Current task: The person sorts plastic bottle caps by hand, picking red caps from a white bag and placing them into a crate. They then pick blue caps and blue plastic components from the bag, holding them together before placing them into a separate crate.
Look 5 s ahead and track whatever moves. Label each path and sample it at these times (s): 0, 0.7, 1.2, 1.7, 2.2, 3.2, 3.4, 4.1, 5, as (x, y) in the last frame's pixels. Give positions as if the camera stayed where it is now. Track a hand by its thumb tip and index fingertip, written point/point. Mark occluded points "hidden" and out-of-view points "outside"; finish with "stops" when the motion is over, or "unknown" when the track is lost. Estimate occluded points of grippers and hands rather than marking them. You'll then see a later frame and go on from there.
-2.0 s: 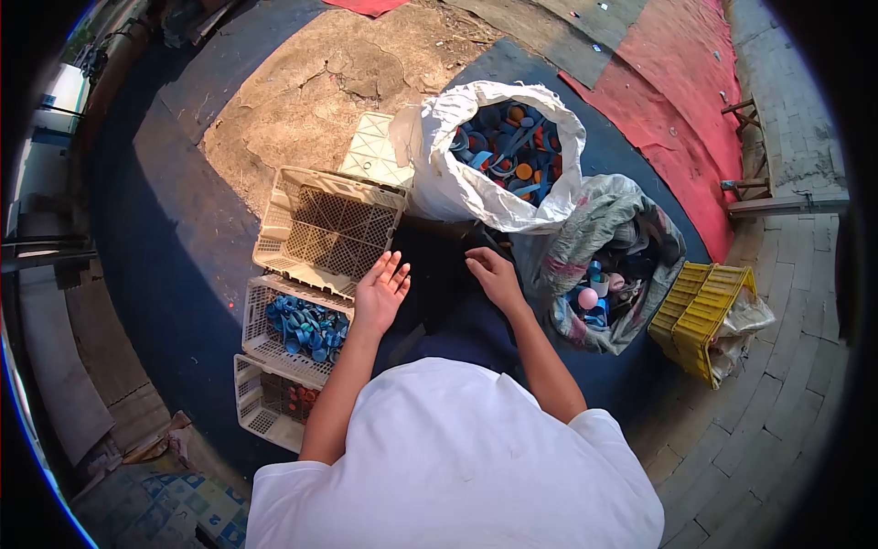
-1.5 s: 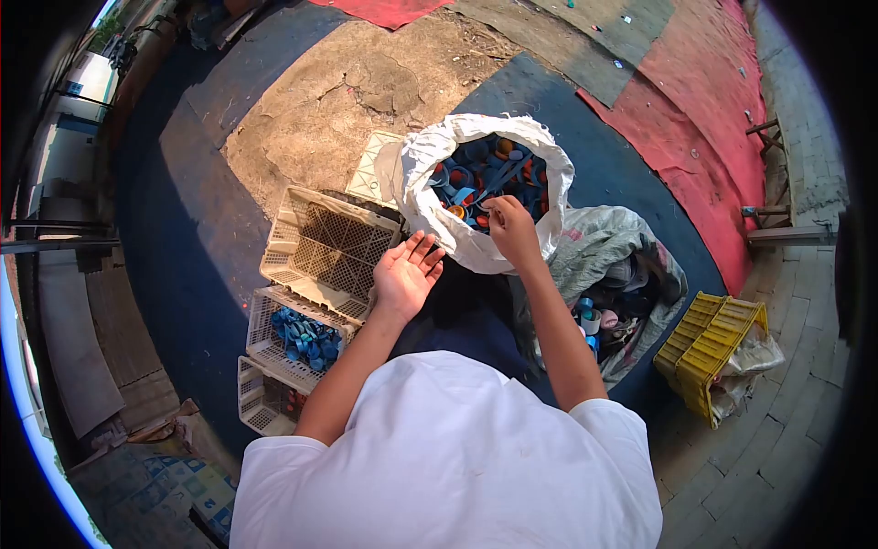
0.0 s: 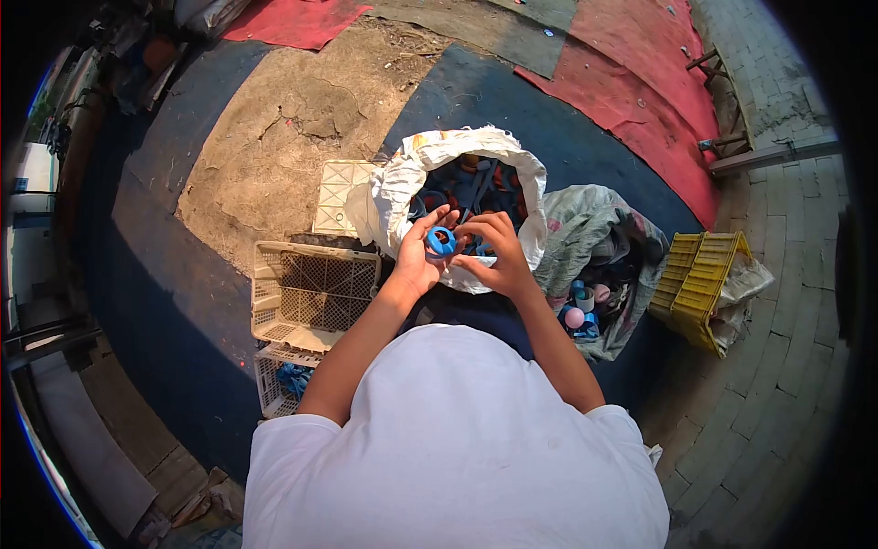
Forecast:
blue plastic bottle cap: hidden hidden (489, 212) (468, 234) (432, 256) (420, 241) (418, 237) (431, 238) (437, 240)
round light blue lid: hidden hidden hidden hidden hidden hidden (488, 217) (504, 199) (475, 214)
left hand: (430, 212)/(447, 209) (427, 214)/(442, 209) (424, 210)/(440, 207) (431, 215)/(450, 212) (426, 224)/(433, 226) (405, 213)/(420, 203) (403, 211)/(420, 200) (417, 209)/(435, 200) (422, 209)/(435, 204)
right hand: (457, 263)/(462, 233) (495, 211)/(501, 212) (496, 206)/(493, 216) (488, 235)/(485, 249) (487, 224)/(489, 232) (482, 242)/(489, 240) (488, 222)/(492, 227) (524, 204)/(515, 205) (494, 216)/(490, 217)

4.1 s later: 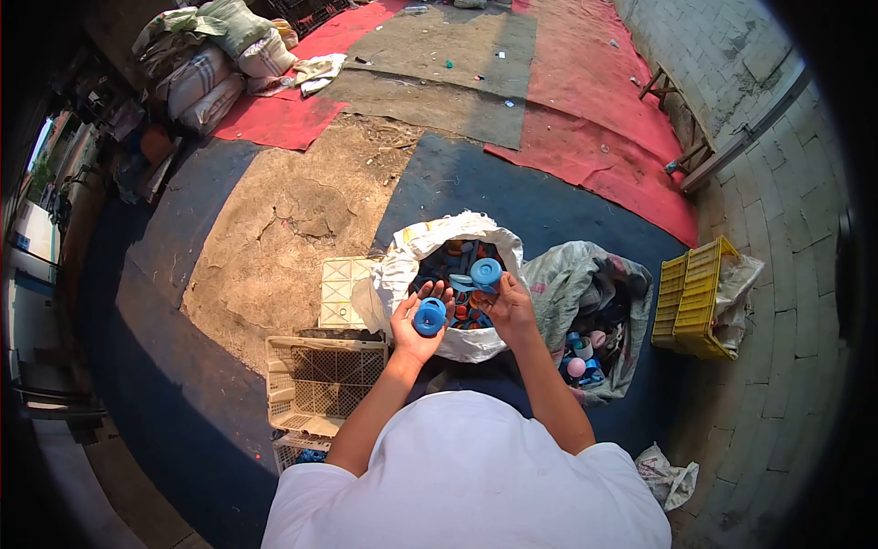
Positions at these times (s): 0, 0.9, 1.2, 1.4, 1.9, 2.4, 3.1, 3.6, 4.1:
blue plastic cap with hole: hidden hidden hidden hidden hidden (422, 307) (424, 299) (436, 280) (438, 278)
blue plastic bottle cap: (429, 317) (435, 318) (432, 328) (432, 325) (435, 318) (441, 312) (462, 300) (496, 284) (465, 285)
round light blue lid: (486, 273) (463, 290) (437, 312) (436, 313) (429, 306) hidden hidden hidden hidden
small orange cap: hidden hidden hidden hidden hidden hidden (437, 303) (449, 290) hidden
left hand: (415, 293)/(429, 284) (419, 293)/(429, 288) (414, 290)/(429, 286) (414, 287)/(430, 286) (417, 288)/(428, 291) (409, 288)/(427, 292) (413, 281)/(434, 285) (425, 259)/(442, 266) (421, 259)/(443, 266)
right hand: (503, 274)/(496, 276) (479, 289)/(476, 290) (452, 304)/(448, 309) (450, 300)/(449, 308) (445, 300)/(440, 306) (433, 324)/(434, 300) (451, 312)/(459, 288) (481, 287)/(492, 275) (450, 303)/(463, 268)

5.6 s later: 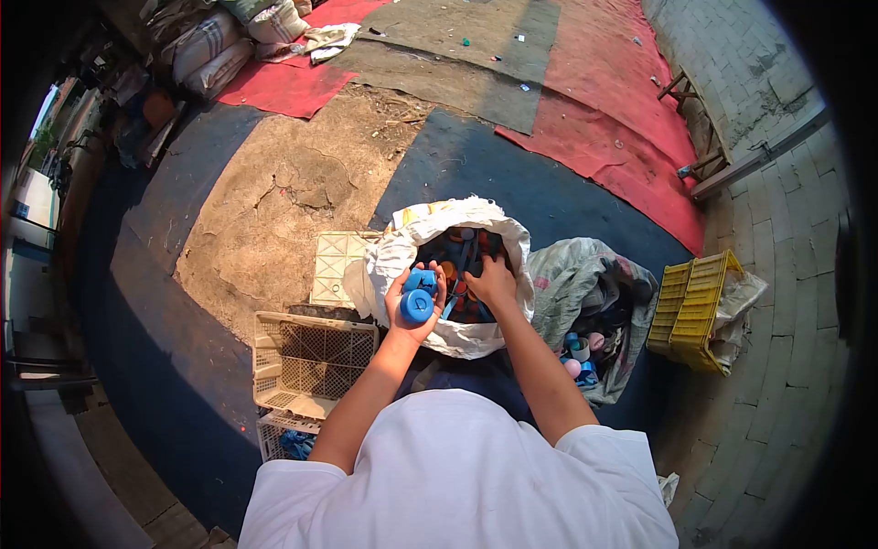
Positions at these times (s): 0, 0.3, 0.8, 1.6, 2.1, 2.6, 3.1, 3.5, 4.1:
blue plastic bottle cap: (416, 306) (419, 302) (416, 299) (425, 304) (446, 299) (439, 312) (392, 376) (339, 445) (315, 493)
blue cap with long strap: hidden (483, 270) (490, 260) (440, 277) (454, 274) (441, 287) (384, 345) (319, 428) (306, 483)
left hand: (407, 268)/(418, 264) (409, 268)/(421, 262) (405, 264)/(414, 257) (410, 262)/(425, 255) (412, 262)/(427, 252) (387, 294)/(406, 277) (341, 375)/(349, 353) (303, 453)/(301, 439) (302, 501)/(301, 492)
right hand: (467, 275)/(484, 258) (469, 276)/(487, 258) (486, 273)/(495, 242) (434, 301)/(450, 267) (482, 259)/(460, 246) (469, 274)/(445, 265) (403, 332)/(380, 317) (326, 415)/(309, 409) (302, 472)/(301, 480)

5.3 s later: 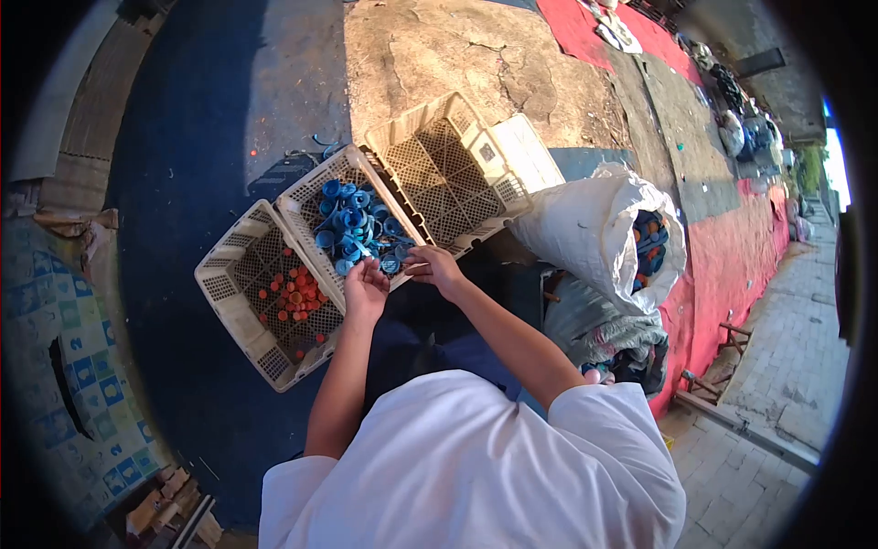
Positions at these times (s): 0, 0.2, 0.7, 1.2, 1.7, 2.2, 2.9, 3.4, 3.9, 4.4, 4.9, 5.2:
light blue lids with strap: hidden hidden hidden hidden hidden (654, 231) (670, 248) (674, 249) (672, 251) (668, 244) (660, 230) (658, 226)
left hand: (360, 262)/(368, 259) (396, 251)/(404, 250) (548, 226)/(553, 232) (628, 232)/(632, 239) (640, 209)/(645, 218) (657, 213)/(659, 222) (667, 233)/(660, 234) (673, 230)/(672, 241) (669, 237)/(671, 242) (664, 213)/(674, 235) (662, 202)/(675, 217) (661, 201)/(672, 210)
right hand: (418, 248)/(409, 252) (491, 256)/(482, 255) (614, 286)/(608, 281) (654, 260)/(649, 257) (623, 214)/(616, 226) (654, 237)/(654, 245) (662, 259)/(674, 260) (666, 259)/(679, 261) (678, 252)/(682, 256) (670, 250)/(684, 242) (662, 245)/(668, 242) (638, 227)/(651, 218)

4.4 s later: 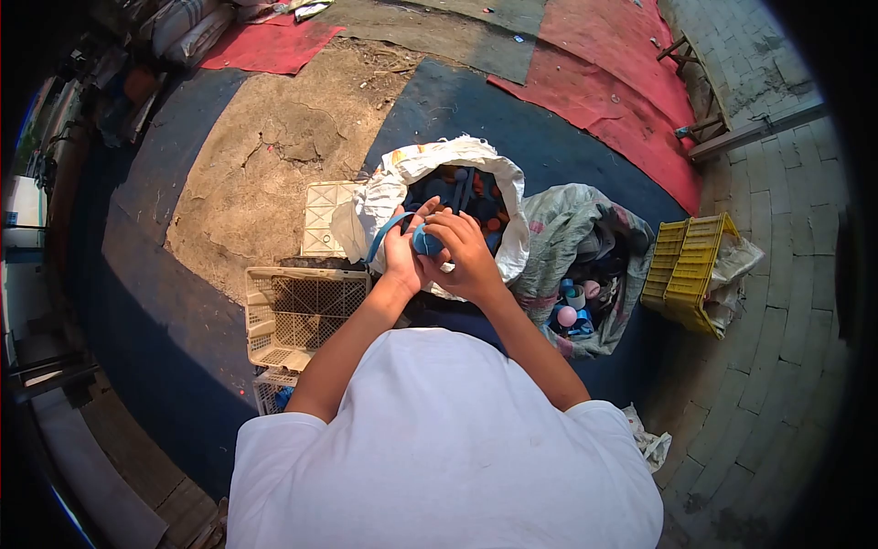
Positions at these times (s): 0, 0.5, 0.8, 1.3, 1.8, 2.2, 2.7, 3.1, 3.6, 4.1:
light blue lids with strap: (427, 240) (400, 248) (389, 255) (382, 256) (390, 252) (398, 251) (396, 258) (393, 269) stops
chunky blue bottle cap: hidden hidden hidden hidden (469, 188) (466, 198) (408, 229) (402, 236) stops
left hand: (397, 206)/(436, 201) (369, 223)/(401, 206) (361, 234)/(386, 213) (353, 235)/(379, 211) (359, 232)/(387, 209) (368, 225)/(398, 206) (369, 222)/(401, 207) (371, 220)/(399, 204) (368, 222)/(396, 204) (368, 223)/(389, 205)
right hand: (425, 259)/(428, 230) (450, 209)/(455, 191) (428, 202)/(431, 174) (441, 209)/(448, 185) (458, 197)/(471, 186) (452, 205)/(468, 193) (412, 244)/(405, 214) (415, 245)/(416, 194) (390, 271)/(383, 226) (457, 213)/(464, 206)

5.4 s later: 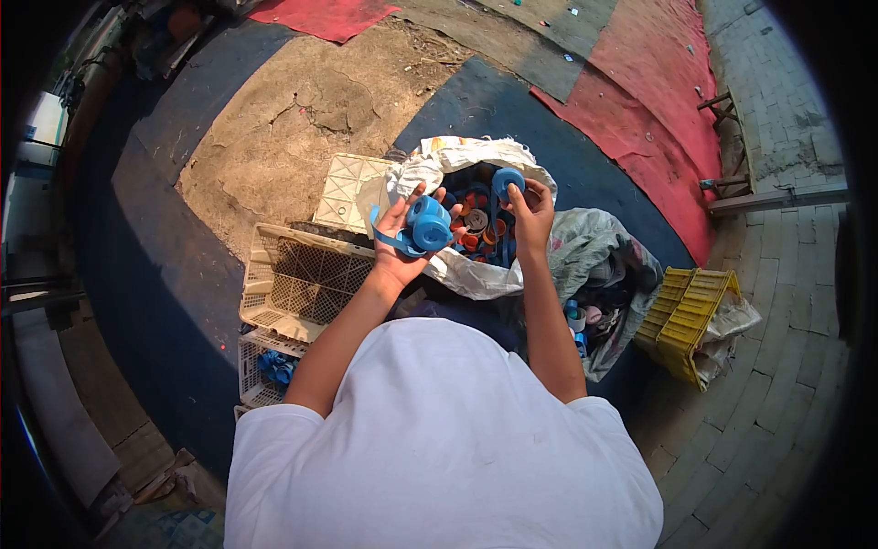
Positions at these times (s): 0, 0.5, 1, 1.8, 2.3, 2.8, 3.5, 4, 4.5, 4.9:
light blue lids with strap: hidden (410, 244) (411, 248) (405, 264) (359, 353) (311, 431) (294, 440) hidden hidden hidden
chunky blue bottle cap: hidden (424, 234) (423, 226) (408, 236) (351, 327) (297, 418) (290, 431) hidden hidden hidden
blue cap with long strap: (508, 184) (421, 211) (439, 210) (451, 235) (387, 309) (314, 402) (293, 422) hidden hidden hidden
right hand: (513, 186)/(521, 182) (425, 210)/(431, 192) (449, 210)/(441, 192) (472, 215)/(436, 203) (390, 290)/(367, 291) (305, 392)/(298, 391) (277, 416)/(281, 413) (287, 406)/(298, 397) (314, 405)/(317, 406) (358, 366)/(352, 365)

